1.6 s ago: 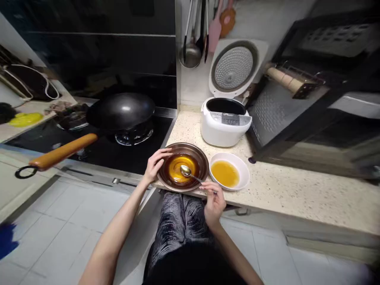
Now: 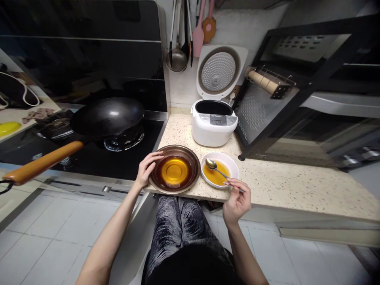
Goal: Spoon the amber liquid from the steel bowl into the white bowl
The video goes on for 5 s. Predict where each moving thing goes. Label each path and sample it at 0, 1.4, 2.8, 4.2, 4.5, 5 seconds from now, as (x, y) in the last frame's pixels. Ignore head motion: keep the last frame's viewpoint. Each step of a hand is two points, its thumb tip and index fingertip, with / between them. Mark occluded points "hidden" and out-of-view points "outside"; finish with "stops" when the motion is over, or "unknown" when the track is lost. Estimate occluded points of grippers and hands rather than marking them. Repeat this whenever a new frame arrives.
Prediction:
metal spoon: (220, 172) (219, 172) (187, 177) (220, 169) (228, 171) (227, 172)
right hand: (236, 186)/(231, 186) (234, 190)/(229, 187) (204, 187)/(198, 190) (240, 183)/(235, 183) (246, 183)/(241, 184) (243, 184)/(238, 184)

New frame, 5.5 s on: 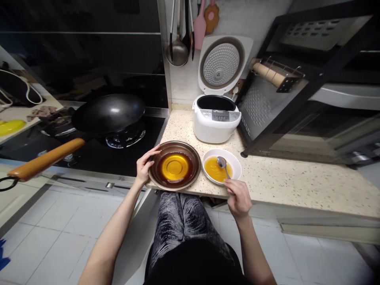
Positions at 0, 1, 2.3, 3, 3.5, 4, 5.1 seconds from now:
metal spoon: (226, 169) (193, 175) (187, 175) (193, 174) (195, 173) (209, 168) (219, 170)
right hand: (229, 188)/(222, 186) (206, 189)/(200, 188) (203, 184)/(197, 187) (212, 184)/(206, 186) (215, 184)/(209, 186) (230, 182)/(225, 182) (227, 187)/(222, 183)

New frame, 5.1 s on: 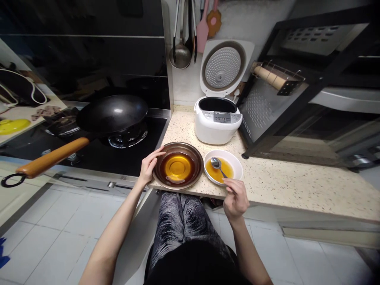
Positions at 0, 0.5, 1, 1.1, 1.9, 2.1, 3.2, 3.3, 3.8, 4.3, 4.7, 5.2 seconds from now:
metal spoon: (221, 170) (193, 177) (188, 177) (188, 177) (188, 174) (190, 174) (226, 167) (226, 167) (221, 169) (225, 171) (204, 172) (189, 177)
right hand: (228, 188)/(224, 183) (207, 188)/(201, 188) (202, 183)/(197, 185) (202, 184)/(197, 185) (204, 184)/(199, 186) (207, 184)/(201, 186) (242, 181)/(238, 180) (241, 182)/(236, 180) (225, 188)/(217, 184) (233, 187)/(230, 182) (219, 189)/(214, 187) (202, 185)/(196, 186)

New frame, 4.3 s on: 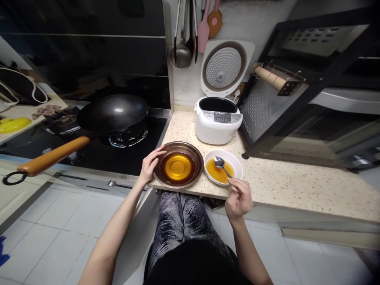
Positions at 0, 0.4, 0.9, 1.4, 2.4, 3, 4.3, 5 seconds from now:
metal spoon: (225, 170) (204, 172) (189, 176) (188, 176) (199, 170) (222, 167) (221, 171) (196, 175)
right hand: (233, 187)/(230, 182) (219, 188)/(214, 187) (202, 184)/(196, 186) (202, 183)/(196, 185) (218, 182)/(213, 183) (240, 180)/(236, 180) (223, 189)/(216, 183) (211, 185)/(205, 186)

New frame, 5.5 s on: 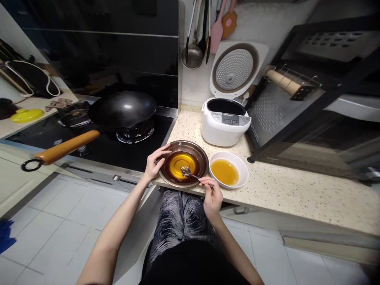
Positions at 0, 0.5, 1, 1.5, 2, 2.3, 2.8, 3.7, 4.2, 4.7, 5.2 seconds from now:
metal spoon: (193, 176) (193, 175) (194, 174) (195, 175) (204, 173) (216, 169) (231, 171) (227, 173) (207, 175) (196, 175) (195, 174)
right hand: (207, 183)/(202, 185) (206, 184)/(200, 186) (204, 186)/(200, 187) (209, 187)/(203, 188) (220, 186)/(213, 187) (232, 185)/(227, 185) (246, 185)/(240, 184) (230, 190)/(224, 186) (221, 189)/(215, 188) (208, 183)/(203, 185) (206, 182)/(200, 182)

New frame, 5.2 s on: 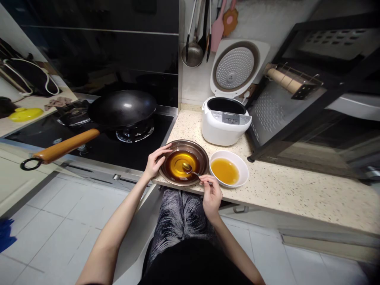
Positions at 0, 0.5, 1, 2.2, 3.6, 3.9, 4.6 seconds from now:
metal spoon: (195, 173) (194, 171) (195, 172) (228, 170) (212, 172) (197, 175) (194, 174)
right hand: (206, 181)/(201, 181) (207, 182)/(201, 184) (209, 183)/(203, 185) (244, 184)/(238, 184) (229, 187)/(223, 187) (210, 185)/(204, 186) (204, 182)/(200, 183)

